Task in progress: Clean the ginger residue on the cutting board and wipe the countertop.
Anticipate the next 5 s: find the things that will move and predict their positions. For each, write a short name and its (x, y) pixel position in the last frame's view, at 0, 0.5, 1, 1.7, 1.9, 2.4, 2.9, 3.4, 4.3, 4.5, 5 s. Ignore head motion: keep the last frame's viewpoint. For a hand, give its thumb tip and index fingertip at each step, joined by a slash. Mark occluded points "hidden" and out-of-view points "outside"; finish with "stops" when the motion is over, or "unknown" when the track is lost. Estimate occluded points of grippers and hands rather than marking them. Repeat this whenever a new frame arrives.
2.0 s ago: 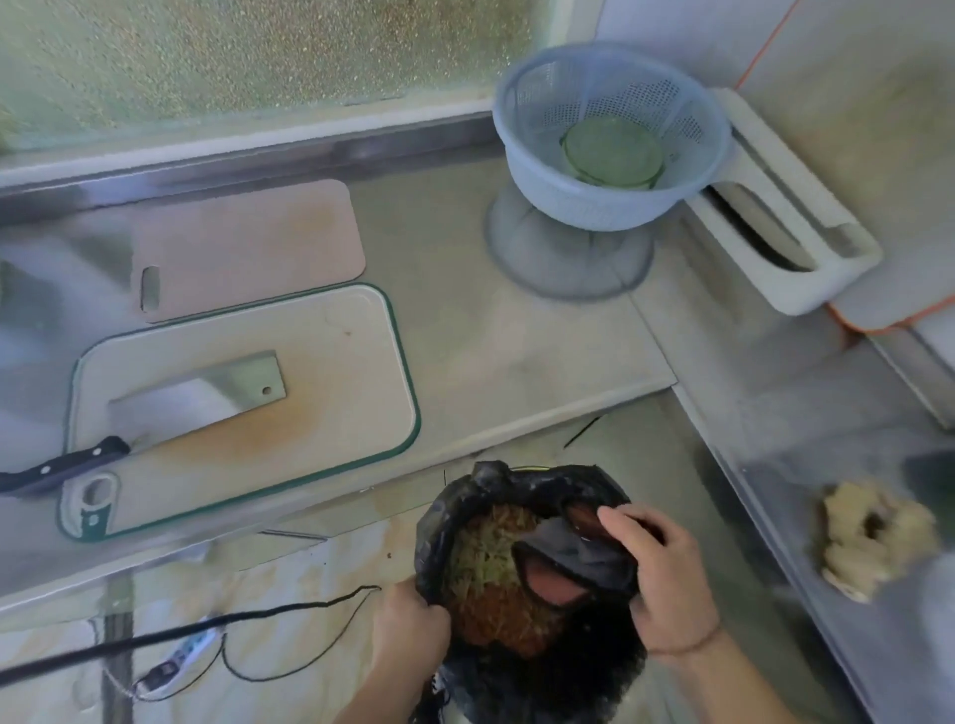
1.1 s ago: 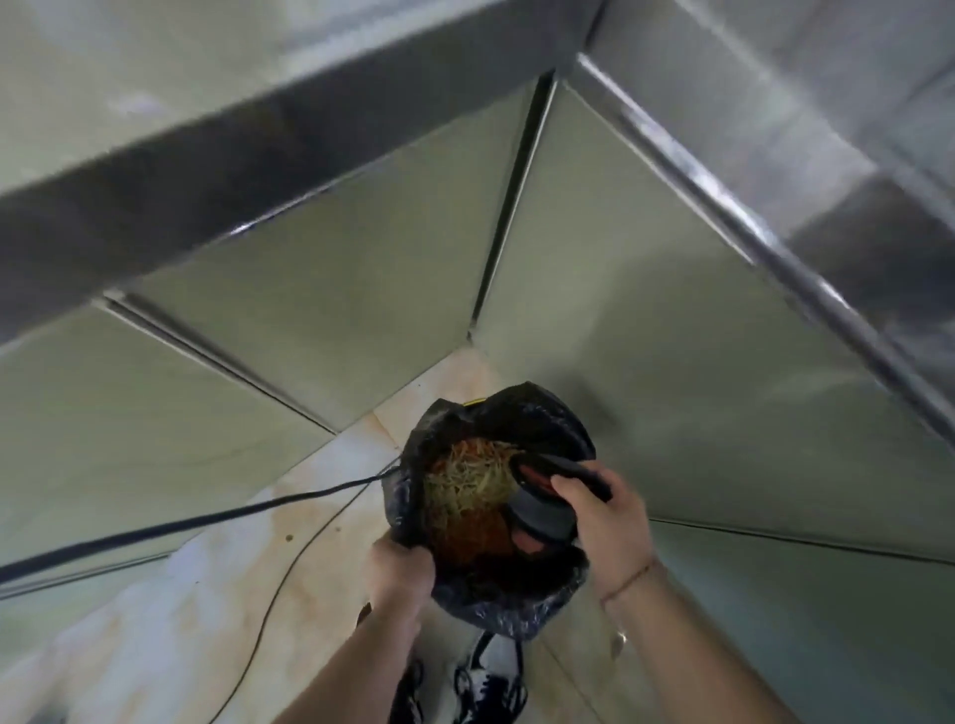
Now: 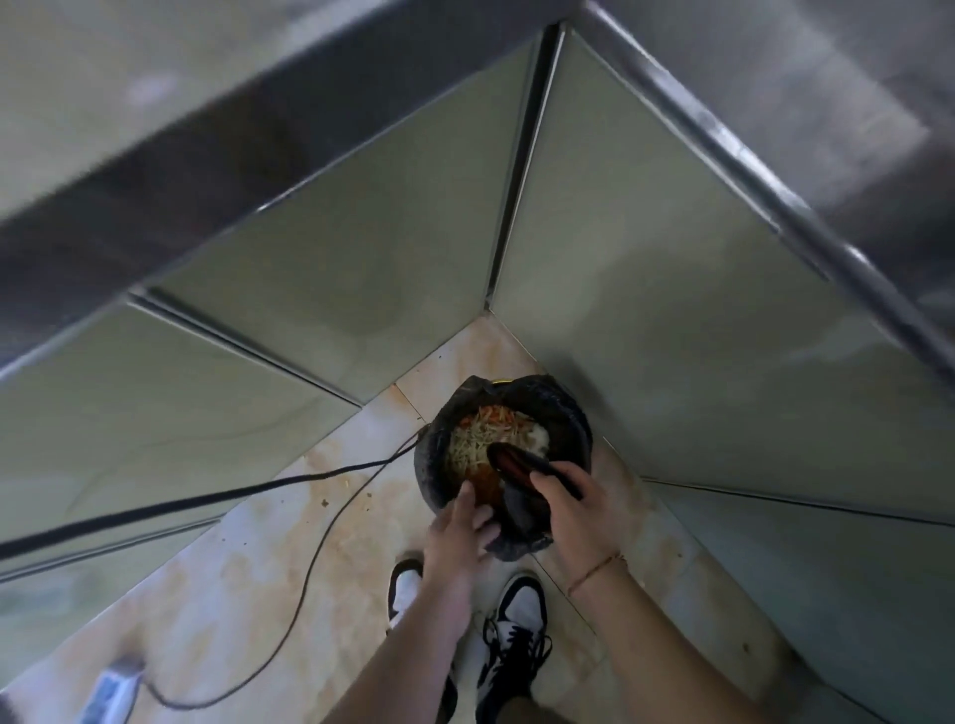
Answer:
gray and reddish-brown cleaning cloth: (522, 481) outside hidden hidden hidden hidden hidden hidden hidden hidden hidden
left hand: (467, 484)/(479, 497) outside unknown

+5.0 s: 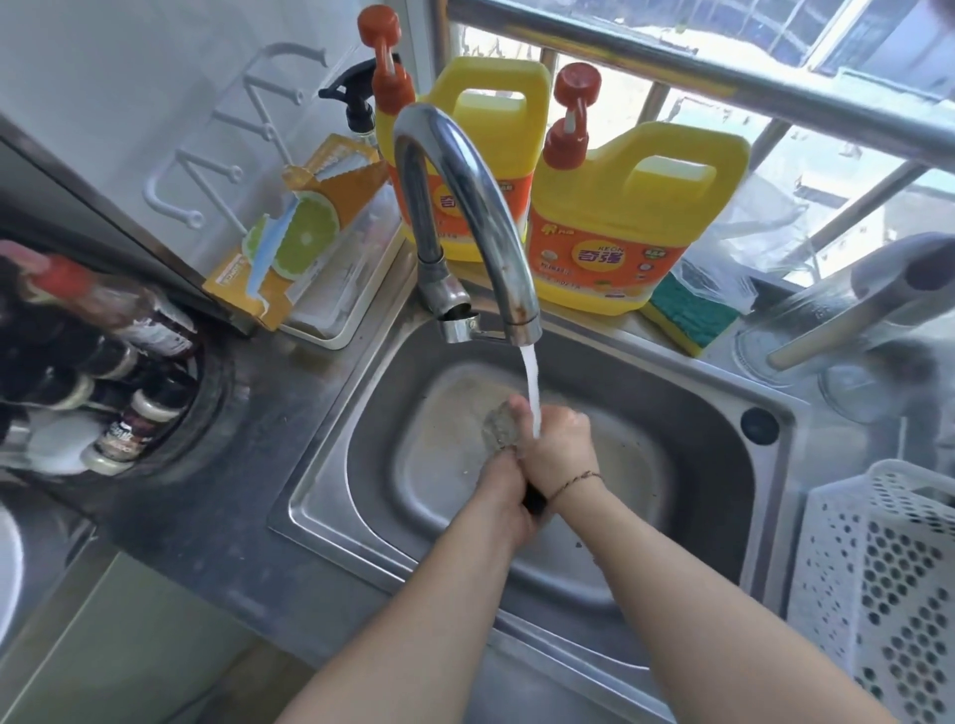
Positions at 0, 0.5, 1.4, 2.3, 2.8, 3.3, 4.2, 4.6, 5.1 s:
gray and reddish-brown cleaning cloth: (533, 493) (529, 456) (529, 473) (509, 463) (533, 448) (573, 443) (572, 492) (572, 514) (545, 503)
chrome faucet lever: (488, 333) (488, 333) (488, 333) (477, 304) (488, 299) stops
left hand: (539, 424)/(561, 444) (518, 429)/(540, 435) (500, 427)/(473, 417) (528, 457)/(534, 454) (553, 465)/(547, 442) (546, 493)/(539, 487) (529, 512)/(539, 499) (545, 524)/(565, 491) (563, 494)/(552, 511)
right hand: (515, 394)/(519, 442) (504, 438)/(512, 443) (513, 446)/(532, 441) (482, 302)/(485, 328) (520, 450)/(516, 423) (632, 389)/(612, 372) (548, 489)/(539, 480) (557, 546)/(572, 532) (565, 530)/(548, 430)

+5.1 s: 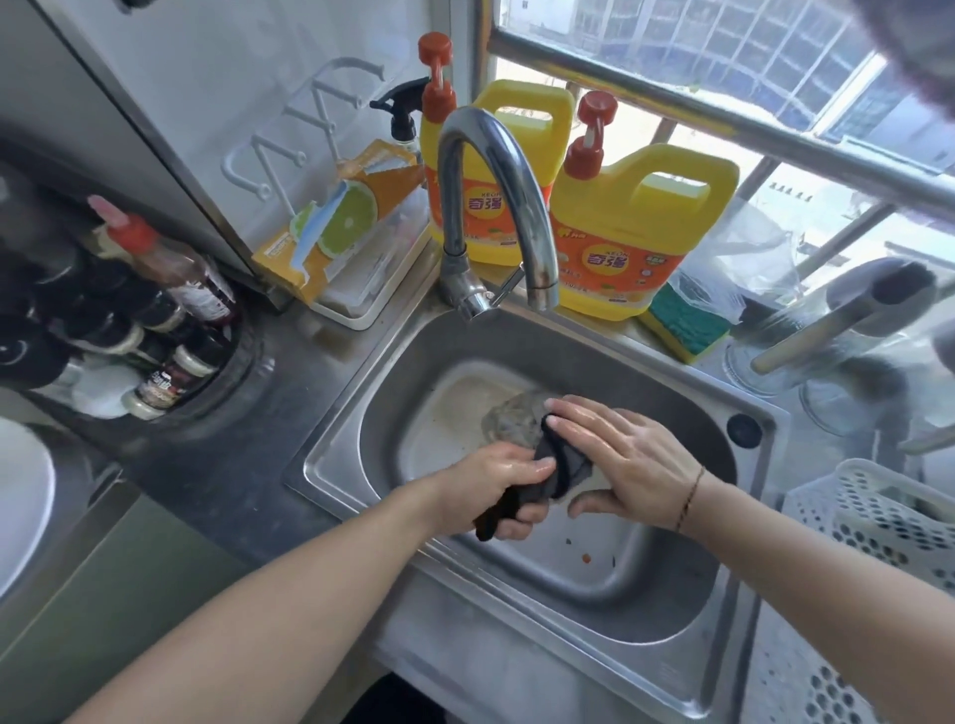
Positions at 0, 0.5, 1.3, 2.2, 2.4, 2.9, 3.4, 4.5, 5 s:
gray and reddish-brown cleaning cloth: (543, 472) (557, 461) (568, 448) outside outside hidden hidden hidden hidden
left hand: (560, 464)/(549, 480) (548, 410)/(533, 440) (541, 445)/(550, 420) outside outside unknown
right hand: (560, 498)/(551, 407) (567, 418)/(573, 473) (572, 438)/(574, 430) outside outside unknown

